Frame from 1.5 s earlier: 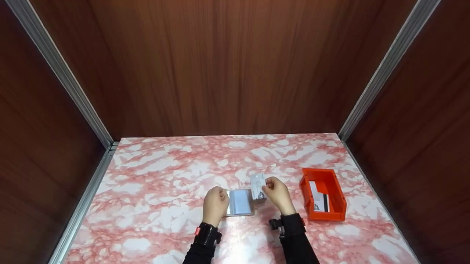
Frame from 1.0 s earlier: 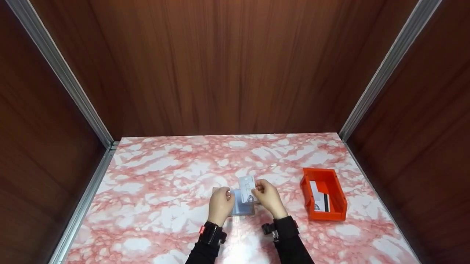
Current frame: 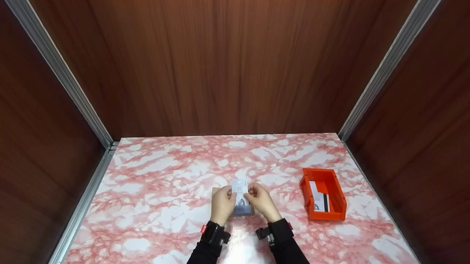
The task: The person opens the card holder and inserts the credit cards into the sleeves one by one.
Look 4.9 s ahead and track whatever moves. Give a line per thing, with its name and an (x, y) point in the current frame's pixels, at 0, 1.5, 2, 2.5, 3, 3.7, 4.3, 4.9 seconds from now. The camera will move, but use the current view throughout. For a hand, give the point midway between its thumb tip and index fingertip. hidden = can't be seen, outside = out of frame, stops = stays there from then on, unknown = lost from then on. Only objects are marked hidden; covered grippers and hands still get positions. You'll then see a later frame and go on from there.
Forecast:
light grey printed credit card: (240, 192) (238, 190) (233, 191) (229, 193) (228, 196) (227, 198) stops
left hand: (239, 188) (235, 185) (231, 187) (228, 188) (226, 190) (227, 194) stops
right hand: (251, 191) (251, 187) (256, 190) (258, 195) (258, 197) (257, 199) stops

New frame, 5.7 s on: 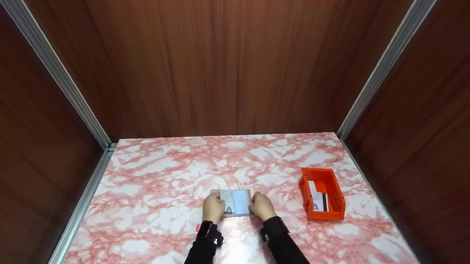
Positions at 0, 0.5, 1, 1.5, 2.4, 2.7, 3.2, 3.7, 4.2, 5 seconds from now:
light grey printed credit card: (226, 202) (227, 202) (228, 202) (230, 202) (234, 202) (235, 202) (238, 202) stops
left hand: (226, 197) (226, 196) (227, 196) (228, 196) (233, 197) (234, 198) (237, 197) (237, 197) (236, 197) (228, 193)

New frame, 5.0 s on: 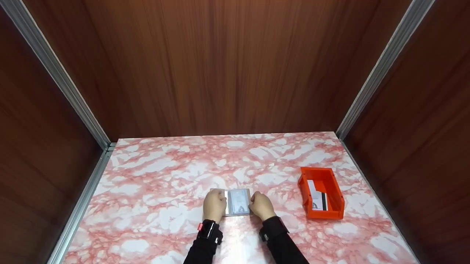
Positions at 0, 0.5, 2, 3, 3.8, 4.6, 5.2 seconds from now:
left hand: (227, 192) (222, 192) (216, 198) stops
right hand: (256, 201) (256, 201) (256, 201) (255, 201) (253, 193) (248, 188) (248, 188)

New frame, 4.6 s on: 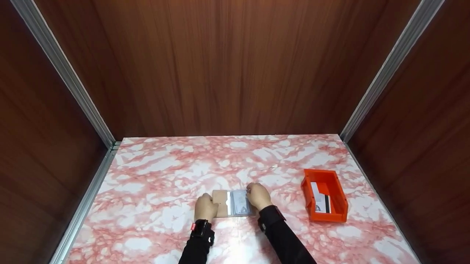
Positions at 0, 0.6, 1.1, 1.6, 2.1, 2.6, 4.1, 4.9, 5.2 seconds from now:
light grey printed credit card: (241, 202) (241, 202) (241, 202) (241, 202) (241, 202) (240, 202) (237, 202) (232, 201) (229, 202)
right hand: (251, 189) (251, 189) (251, 189) (250, 189) (250, 190) (251, 190) (246, 186) (237, 182) (233, 185)

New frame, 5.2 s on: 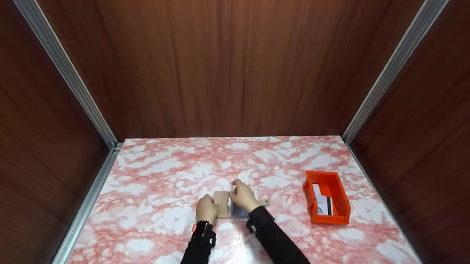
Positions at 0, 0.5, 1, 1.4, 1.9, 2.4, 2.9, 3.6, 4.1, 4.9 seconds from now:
right hand: (235, 186) (233, 187) (233, 188) (235, 187) (247, 185) (267, 181) (291, 179) (319, 179) (325, 185) (325, 191)

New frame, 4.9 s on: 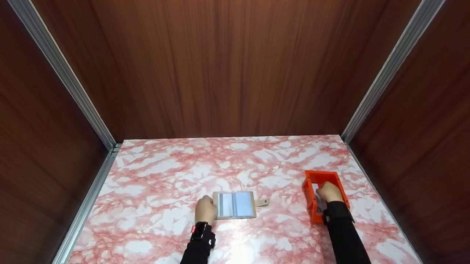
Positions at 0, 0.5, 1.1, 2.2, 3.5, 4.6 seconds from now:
white credit card with black magnetic stripe: (316, 191) (316, 191) (316, 191) (316, 189) (318, 187) (327, 180)
right hand: (324, 191) (323, 193) (322, 190) (323, 189) (327, 186) (338, 178)

